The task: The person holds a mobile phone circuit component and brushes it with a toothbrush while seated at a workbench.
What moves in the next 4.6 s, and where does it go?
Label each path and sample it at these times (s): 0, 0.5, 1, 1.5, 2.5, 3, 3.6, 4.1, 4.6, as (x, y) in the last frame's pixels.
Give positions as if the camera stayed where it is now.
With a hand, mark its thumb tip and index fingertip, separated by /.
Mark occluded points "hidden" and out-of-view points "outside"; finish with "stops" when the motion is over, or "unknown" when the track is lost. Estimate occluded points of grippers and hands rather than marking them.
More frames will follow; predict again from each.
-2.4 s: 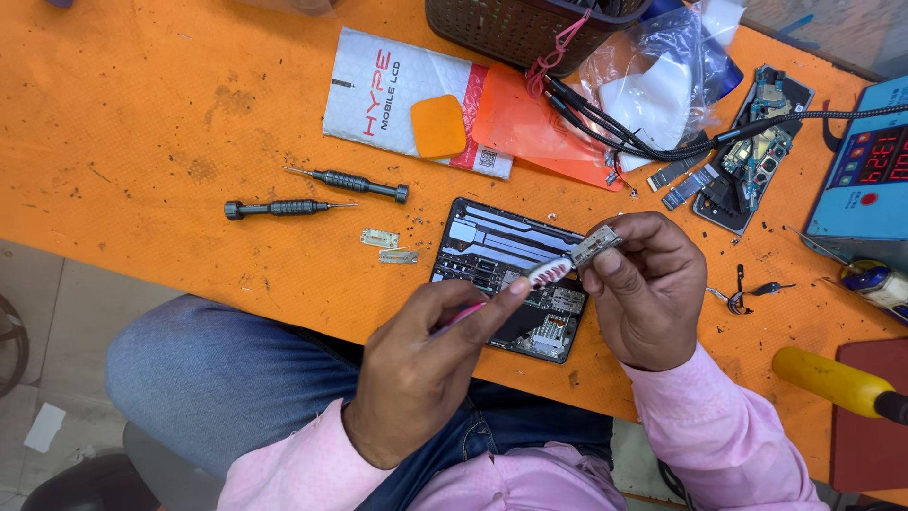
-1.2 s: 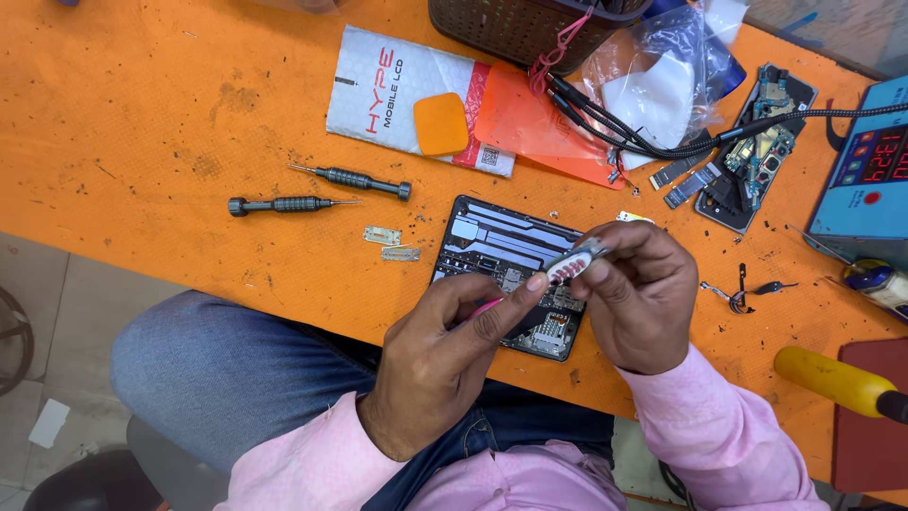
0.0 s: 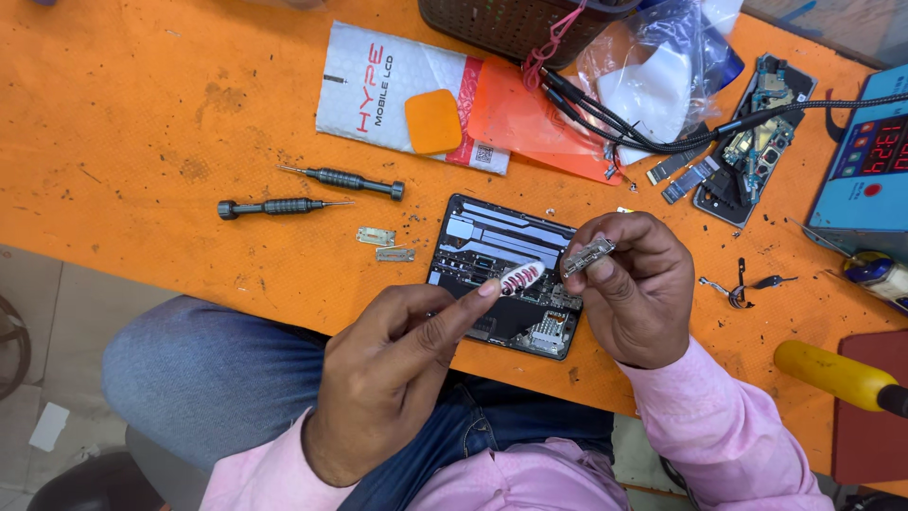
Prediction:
pink and white toothbrush: (475, 298) (497, 304) (492, 306) (490, 311) (500, 301) (518, 314) (513, 298) (510, 304) (514, 310)
small metal phone circuit component: (587, 255) (583, 257) (580, 259) (576, 260) (571, 259) (597, 239) (586, 270) (589, 265) (587, 248)
left hand: (457, 336)/(491, 288) (479, 333)/(534, 289) (473, 335)/(530, 289) (477, 334)/(531, 290) (491, 327)/(537, 289) (509, 338)/(544, 296) (506, 328)/(536, 287) (504, 328)/(541, 289) (500, 332)/(542, 293)
right hand: (603, 269)/(604, 253) (589, 276)/(592, 254) (586, 277)/(591, 255) (581, 279)/(584, 257) (587, 275)/(588, 256) (605, 259)/(620, 247) (586, 278)/(611, 273) (584, 278)/(604, 275) (598, 265)/(615, 260)

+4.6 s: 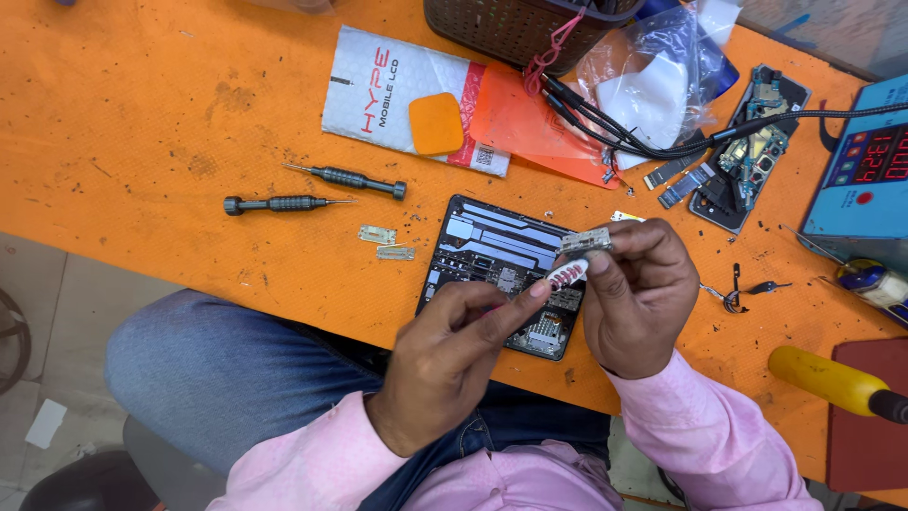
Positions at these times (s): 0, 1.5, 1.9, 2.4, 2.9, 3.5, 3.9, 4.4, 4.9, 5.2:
pink and white toothbrush: (511, 302) (475, 295) (487, 305) (470, 289) (456, 284) (486, 293) (480, 285) (502, 293) (505, 298) (494, 296)
small metal phone circuit component: (585, 243) (566, 253) (554, 261) (564, 265) (568, 262) (558, 267) (575, 248) (560, 256) (564, 257) (575, 253)
left hand: (498, 325)/(539, 286) (461, 324)/(511, 285) (470, 330)/(525, 296) (459, 318)/(508, 278) (451, 309)/(494, 264) (485, 320)/(522, 276) (480, 312)/(518, 267) (494, 321)/(537, 280) (494, 321)/(538, 281) (493, 322)/(530, 280)
right hand: (595, 260)/(613, 254) (587, 258)/(571, 241) (579, 267)/(565, 250) (589, 269)/(572, 251) (588, 267)/(579, 249) (567, 272)/(585, 262) (579, 263)/(600, 256) stops

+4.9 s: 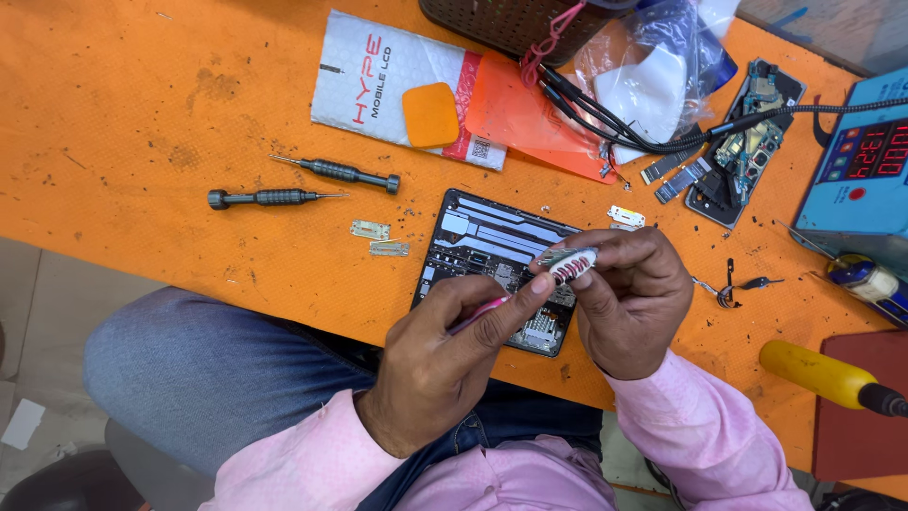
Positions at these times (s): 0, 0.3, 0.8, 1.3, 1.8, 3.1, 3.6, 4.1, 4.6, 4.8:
pink and white toothbrush: (505, 299) (494, 298) (488, 293) (496, 299) (510, 307) (455, 302) (459, 309) (442, 291) stops
small metal phone circuit component: (562, 257) (573, 253) (570, 260) (582, 250) (584, 251) (508, 295) (512, 286) (500, 286) (515, 291) (519, 297)
left hand: (493, 323)/(541, 283) (491, 323)/(532, 282) (487, 319)/(527, 280) (491, 322)/(531, 286) (500, 331)/(548, 297) (493, 306)/(479, 284) (486, 303)/(477, 286) (482, 302)/(472, 275) (496, 316)/(489, 298) (493, 312)/(491, 300)
right hand: (581, 274)/(601, 261) (578, 269)/(598, 262) (573, 270)/(594, 261) (589, 265)/(602, 255) (601, 265)/(610, 251) (518, 308)/(520, 288) (517, 299)/(520, 282) (513, 301)/(524, 258) (531, 294)/(532, 275) (527, 307)/(527, 286)

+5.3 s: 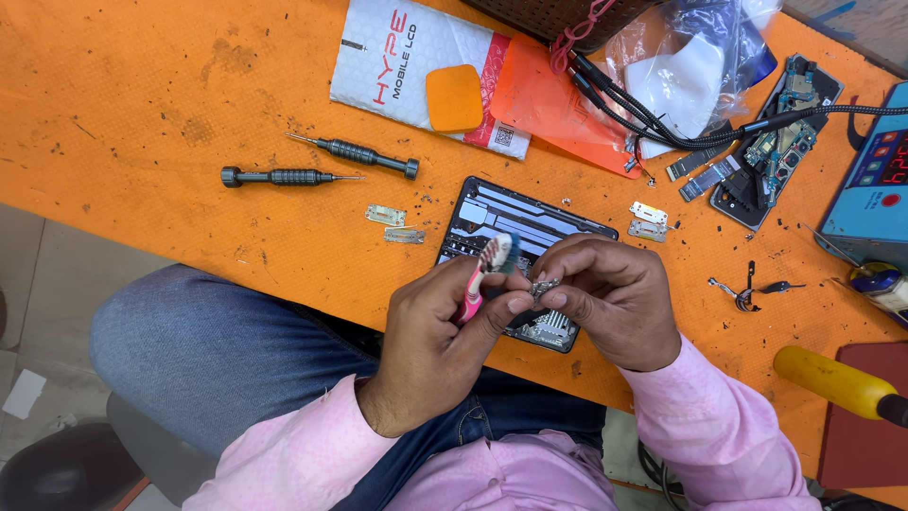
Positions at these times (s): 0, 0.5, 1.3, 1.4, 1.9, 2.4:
pink and white toothbrush: (474, 288) (472, 277) (521, 276) (519, 279) (513, 272) (519, 290)
small metal phone circuit component: (542, 288) (547, 302) (584, 268) (586, 265) (580, 269) (615, 247)
left hand: (524, 301)/(516, 286) (528, 310)/(529, 298) (509, 303)/(565, 261) (508, 305)/(568, 261) (506, 303)/(563, 259) (508, 311)/(570, 276)
right hand: (550, 298)/(548, 285) (557, 309)/(552, 298) (596, 269)/(584, 253) (605, 259)/(597, 242) (597, 274)/(587, 261) (620, 262)/(609, 252)

